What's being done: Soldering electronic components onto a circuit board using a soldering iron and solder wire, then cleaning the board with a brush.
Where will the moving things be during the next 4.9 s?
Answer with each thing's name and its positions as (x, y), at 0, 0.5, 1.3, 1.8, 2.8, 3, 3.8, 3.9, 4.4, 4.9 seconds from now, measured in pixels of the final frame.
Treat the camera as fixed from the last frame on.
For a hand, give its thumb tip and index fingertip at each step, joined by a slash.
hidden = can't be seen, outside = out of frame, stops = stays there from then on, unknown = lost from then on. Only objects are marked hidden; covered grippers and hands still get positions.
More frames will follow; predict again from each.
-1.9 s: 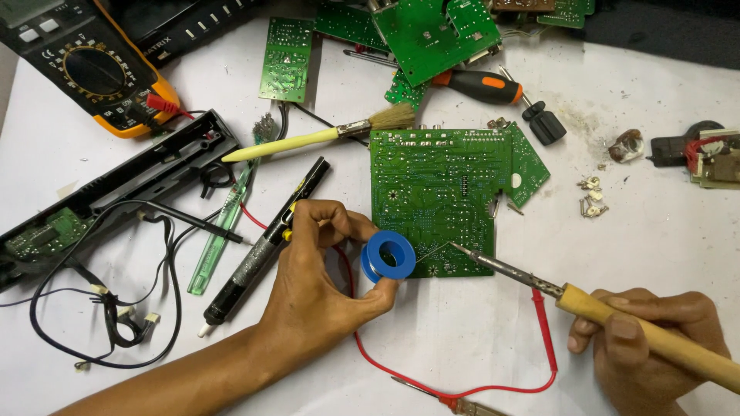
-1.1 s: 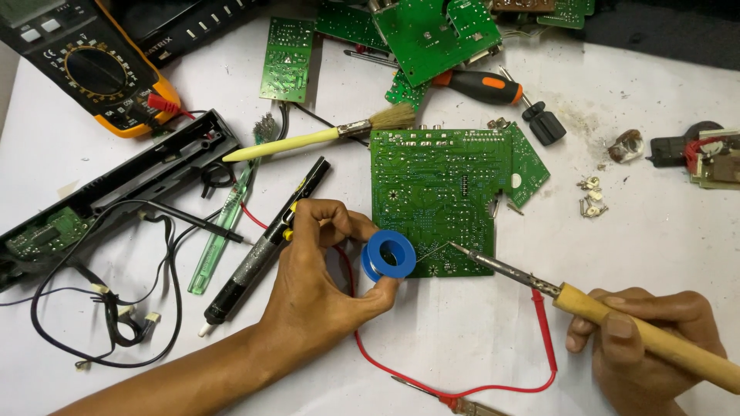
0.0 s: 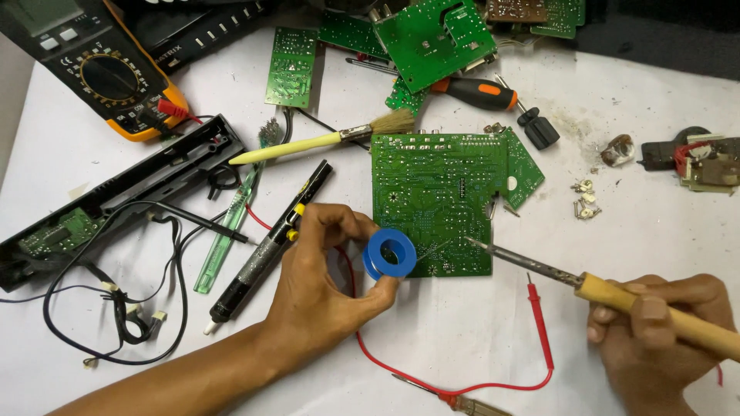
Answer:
blue solder wire spool: (390, 254) (424, 324) stops
wooden-handled soldering iron: (606, 295) (648, 257) (661, 270) (653, 269) (609, 265) (623, 264) (595, 266) (592, 274) (575, 282) (566, 283)
translucent green toothbrush: (232, 222) (232, 222) (232, 222) (176, 160) (423, 248) (405, 220) (418, 236) (415, 232) (384, 219) (404, 231)
left hand: (395, 280)/(358, 239) (438, 368)/(420, 325) (224, 221)/(202, 212) (163, 192)/(147, 166) (373, 278)/(410, 232) (353, 260)/(392, 209) (375, 266)/(401, 222) (375, 265)/(400, 221) (356, 246)/(374, 202) (352, 253)/(382, 209)
right hand: (648, 292)/(650, 301) (696, 280)/(668, 283) (723, 271)/(697, 281) (718, 275)/(696, 275) (654, 268)/(642, 277) (670, 265)/(648, 275) (620, 291)/(625, 270) (610, 299)/(618, 281) (585, 317)/(596, 302) (571, 310)/(577, 318)

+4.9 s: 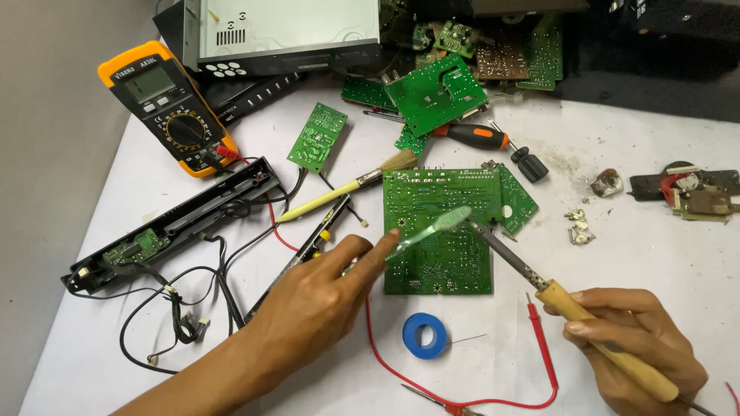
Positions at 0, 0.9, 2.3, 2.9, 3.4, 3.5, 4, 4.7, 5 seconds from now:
wooden-handled soldering iron: (560, 300) (554, 302) (596, 274) (590, 267) (592, 273) (595, 273) (612, 266) (621, 255) (634, 250)
translucent green toothbrush: (405, 245) (381, 227) (391, 228) (434, 253) (441, 258) (413, 230) (355, 186) (256, 223) (256, 223)
left hand: (364, 268)/(389, 230) (354, 258)/(379, 220) (344, 258)/(385, 219) (371, 274)/(416, 244) (377, 271)/(418, 239) (357, 260)/(404, 224) (312, 223)/(335, 179) (327, 263)/(334, 238) (436, 367)/(442, 326)
right hand: (567, 327)/(570, 332) (579, 328)/(565, 338) (626, 296)/(624, 277) (632, 263)/(617, 280) (634, 263)/(627, 276) (636, 264)/(628, 282) (651, 260)/(640, 279) (678, 255)/(638, 261) (684, 256)/(650, 254)

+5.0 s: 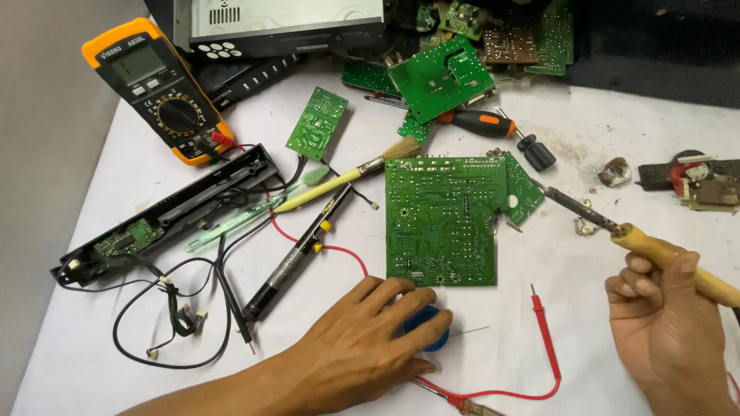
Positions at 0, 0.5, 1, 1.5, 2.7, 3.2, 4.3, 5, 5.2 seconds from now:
blue solder wire spool: (428, 327) (392, 264) (393, 258) (391, 247) (393, 251) stops
wooden-handled soldering iron: (639, 243) (650, 277) (614, 294) (590, 310) (584, 307) (733, 249) (718, 233) stops
left hand: (438, 360)/(445, 319) (396, 288)/(407, 252) (395, 276)/(382, 237) (387, 268)/(376, 235) (391, 272)/(378, 235) (394, 275)/(377, 241) stops
right hand: (691, 249)/(655, 247) (716, 287)/(684, 278) (654, 309)/(646, 296) (608, 304)/(606, 308) (604, 302)/(607, 304) outside outside stops

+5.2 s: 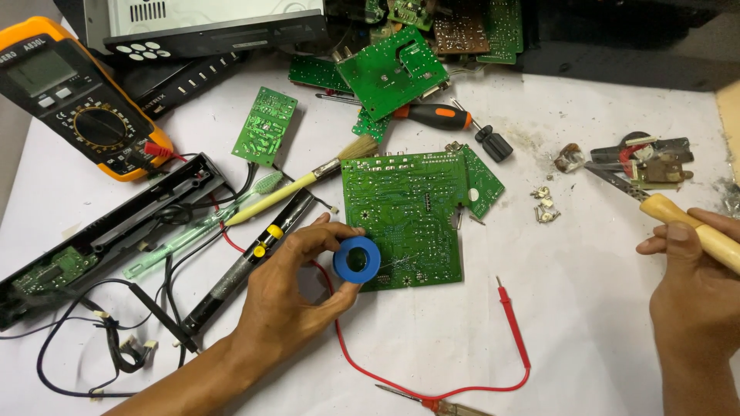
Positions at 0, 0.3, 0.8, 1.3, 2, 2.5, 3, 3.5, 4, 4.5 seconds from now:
wooden-handled soldering iron: (664, 209) (665, 210) (672, 241) (559, 289) (549, 288) (547, 287) (547, 288) (546, 288) (553, 288) (558, 290)
right hand: (686, 218)/(692, 210) (693, 221)/(696, 213) (676, 268)/(678, 262) (583, 283)/(587, 286) (570, 278)/(580, 285) (568, 279)/(577, 285) (568, 281)/(577, 285) (567, 282)/(578, 284) (578, 284)/(586, 284) (584, 282)/(590, 288)

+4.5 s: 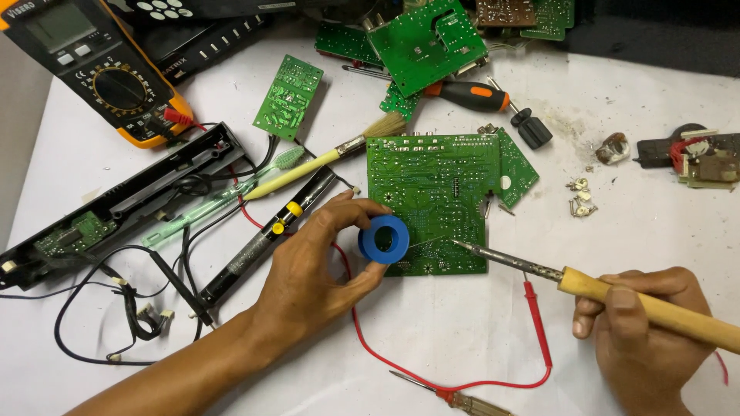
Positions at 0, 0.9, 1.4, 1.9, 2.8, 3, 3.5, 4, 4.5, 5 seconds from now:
wooden-handled soldering iron: (590, 289) (584, 291) (583, 290) (583, 290) (585, 290) (585, 289) (585, 289) (585, 289) (594, 275) (579, 277)
right hand: (620, 283)/(626, 289) (611, 288)/(618, 289) (611, 286)/(617, 289) (610, 287)/(615, 291) (614, 286)/(622, 292) (615, 287)/(621, 290) (616, 285)/(623, 290) (616, 287)/(622, 289) (623, 276)/(620, 275) (607, 275)/(609, 275)

